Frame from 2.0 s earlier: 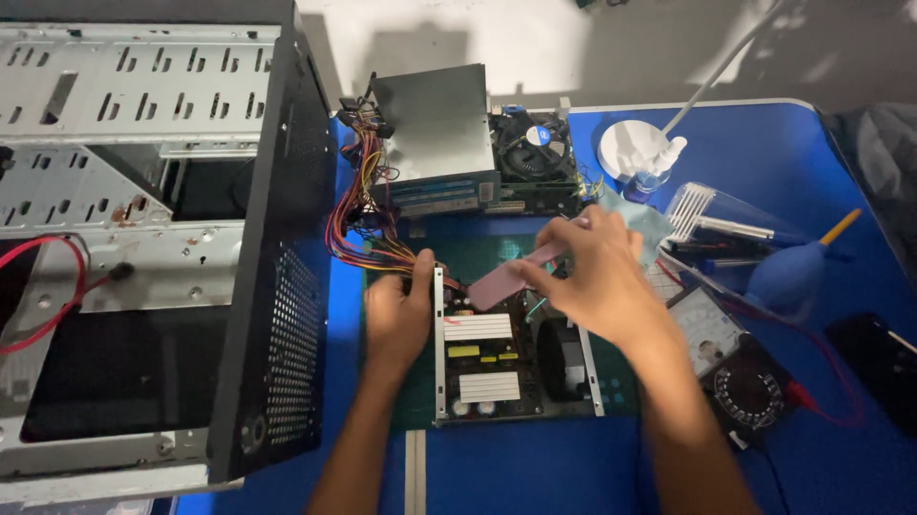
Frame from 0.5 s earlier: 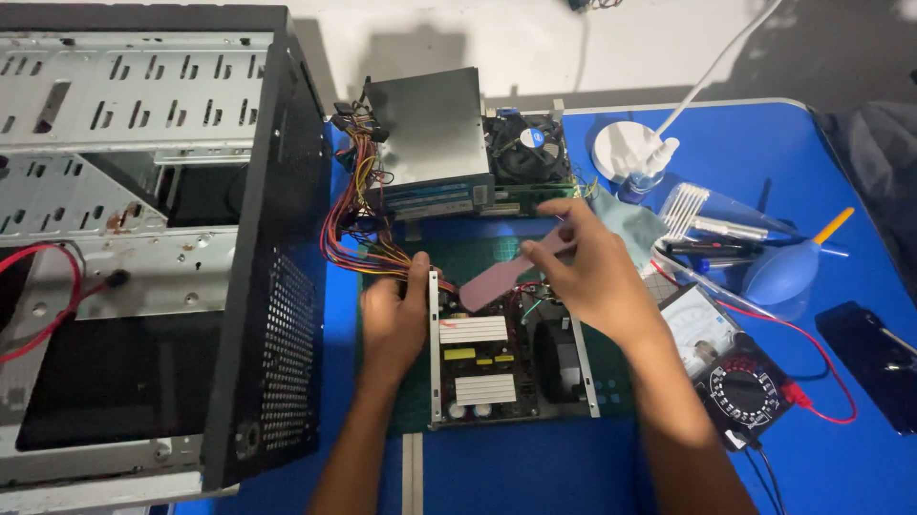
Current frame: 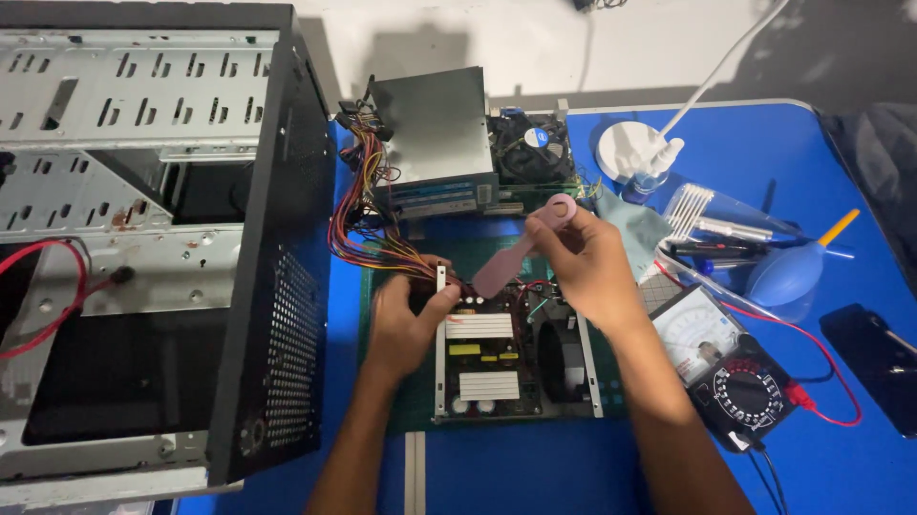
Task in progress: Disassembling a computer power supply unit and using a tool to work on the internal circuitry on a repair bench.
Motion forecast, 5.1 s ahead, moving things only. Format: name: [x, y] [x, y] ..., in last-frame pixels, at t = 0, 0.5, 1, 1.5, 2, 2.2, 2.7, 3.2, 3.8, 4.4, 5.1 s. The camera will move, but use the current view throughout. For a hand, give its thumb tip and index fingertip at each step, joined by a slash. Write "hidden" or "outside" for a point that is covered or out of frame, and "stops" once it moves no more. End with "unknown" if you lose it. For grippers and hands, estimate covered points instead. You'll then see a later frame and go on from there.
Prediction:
pink cleaning brush: [521, 249] [524, 253] [525, 261] [522, 258] [520, 263] [524, 255] [524, 257] [527, 253] [530, 254] [534, 248] [544, 241]
right hand: [533, 225]/[528, 231] [530, 224]/[519, 241] [540, 229]/[524, 239] [530, 230]/[518, 232] [526, 242]/[514, 231] [535, 227]/[526, 214] [530, 233]/[529, 201] [535, 219]/[530, 193] [536, 217]/[525, 196] [545, 211]/[537, 188] [556, 201]/[549, 185]

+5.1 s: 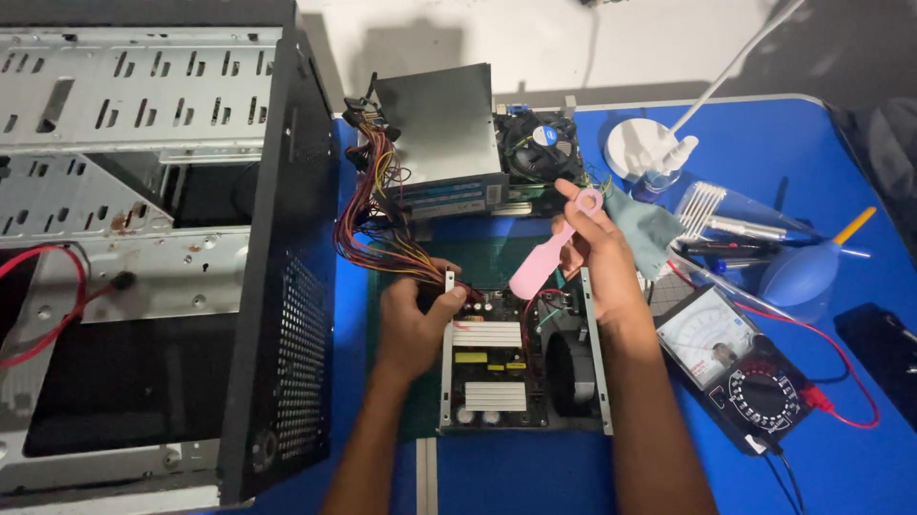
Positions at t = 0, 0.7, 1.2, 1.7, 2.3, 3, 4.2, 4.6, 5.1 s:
pink cleaning brush: [555, 246] [554, 251] [551, 256] [546, 263] [550, 259] [555, 251] [551, 253] [544, 260] [543, 258]
right hand: [568, 205]/[559, 188] [565, 210]/[557, 191] [560, 213]/[549, 204] [551, 224]/[540, 200] [555, 216]/[539, 206] [567, 211]/[559, 188] [561, 214]/[553, 193] [549, 223]/[539, 209] [548, 221]/[543, 214]

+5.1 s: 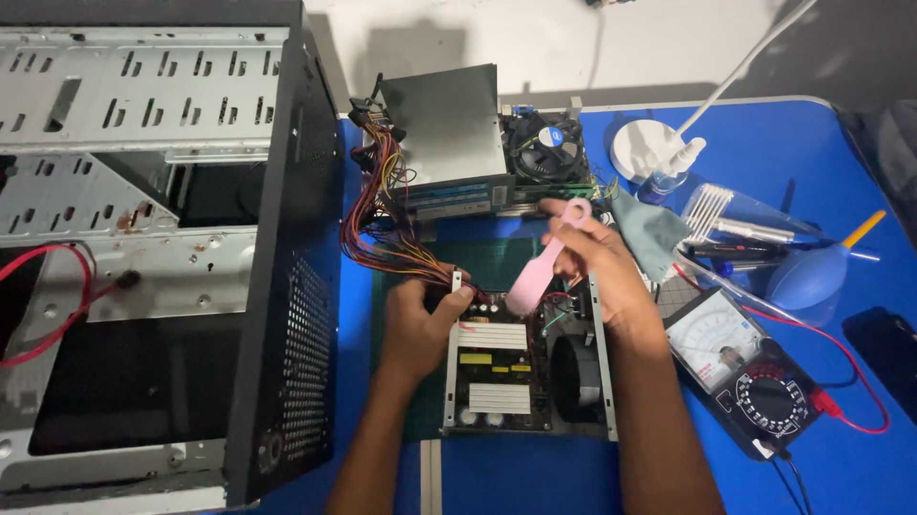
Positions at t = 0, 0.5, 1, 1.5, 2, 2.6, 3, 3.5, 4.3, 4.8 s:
pink cleaning brush: [547, 257] [545, 255] [537, 256] [540, 260] [541, 256] [534, 260] [528, 261] [531, 264] stops
left hand: [465, 286]/[467, 280] [462, 278]/[464, 279] [463, 286]/[467, 283] [463, 277]/[467, 279] [465, 282]/[468, 280] [466, 275]/[469, 277] [460, 267]/[472, 281] [460, 274]/[467, 282] stops
right hand: [553, 220]/[548, 213] [556, 220]/[547, 200] [560, 214]/[542, 200] [550, 223]/[534, 207] [562, 213]/[545, 199] [556, 218]/[532, 214] [555, 218]/[532, 214] [559, 219]/[526, 216] [566, 216]/[524, 210] [557, 224]/[541, 207]

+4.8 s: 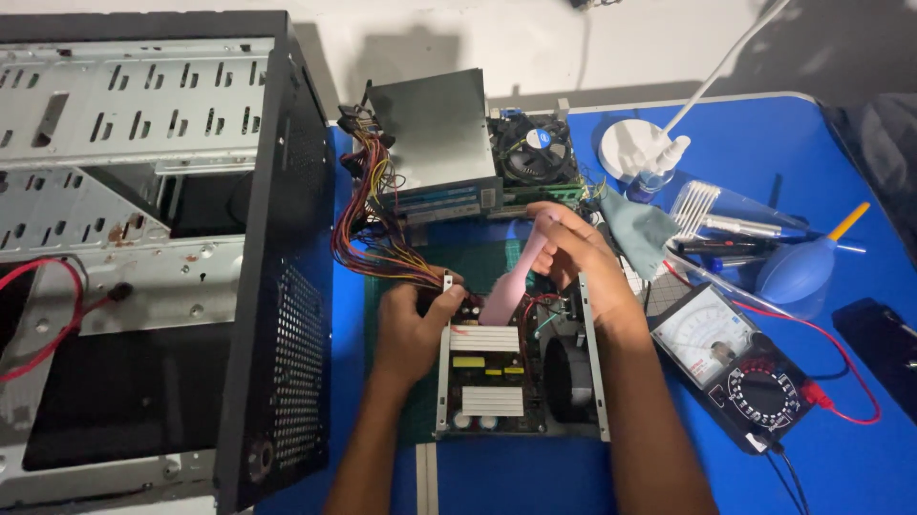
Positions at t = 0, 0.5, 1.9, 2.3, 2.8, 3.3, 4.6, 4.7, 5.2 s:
left hand: [454, 284]/[458, 283] [452, 279]/[458, 282] [449, 278]/[461, 285] [435, 267]/[464, 285] stops
right hand: [545, 227]/[528, 210] [540, 224]/[526, 211] [553, 210]/[543, 198] [549, 213]/[538, 200] [553, 211]/[543, 200] [553, 217]/[540, 208] [545, 222]/[530, 214] [550, 217]/[538, 203] [547, 216]/[534, 205]

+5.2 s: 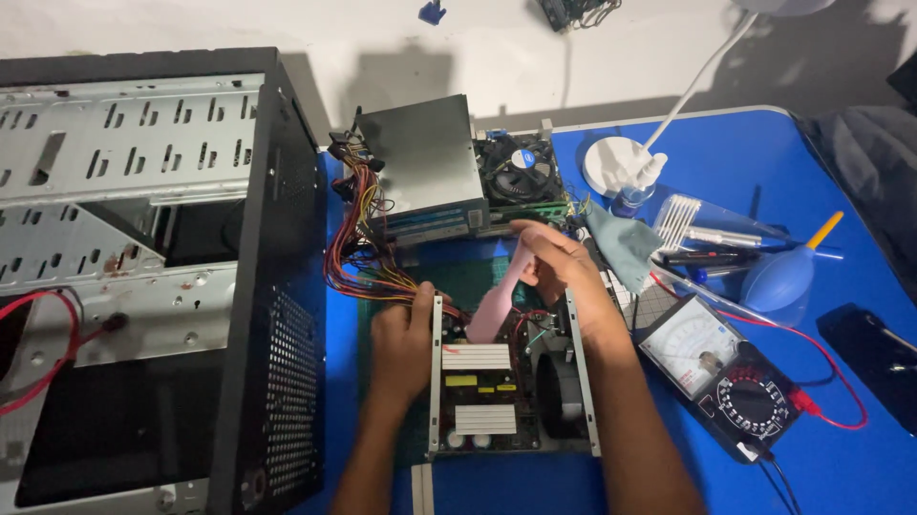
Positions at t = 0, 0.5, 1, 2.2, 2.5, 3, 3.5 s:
pink cleaning brush: [504, 288] [518, 274] [519, 306] [503, 300] [516, 287] [525, 281] [528, 275]
right hand: [531, 234]/[520, 223] [549, 228]/[541, 212] [524, 241]/[520, 231] [524, 241]/[520, 221] [542, 232]/[539, 218] [533, 226]/[518, 219] [543, 225]/[519, 211]

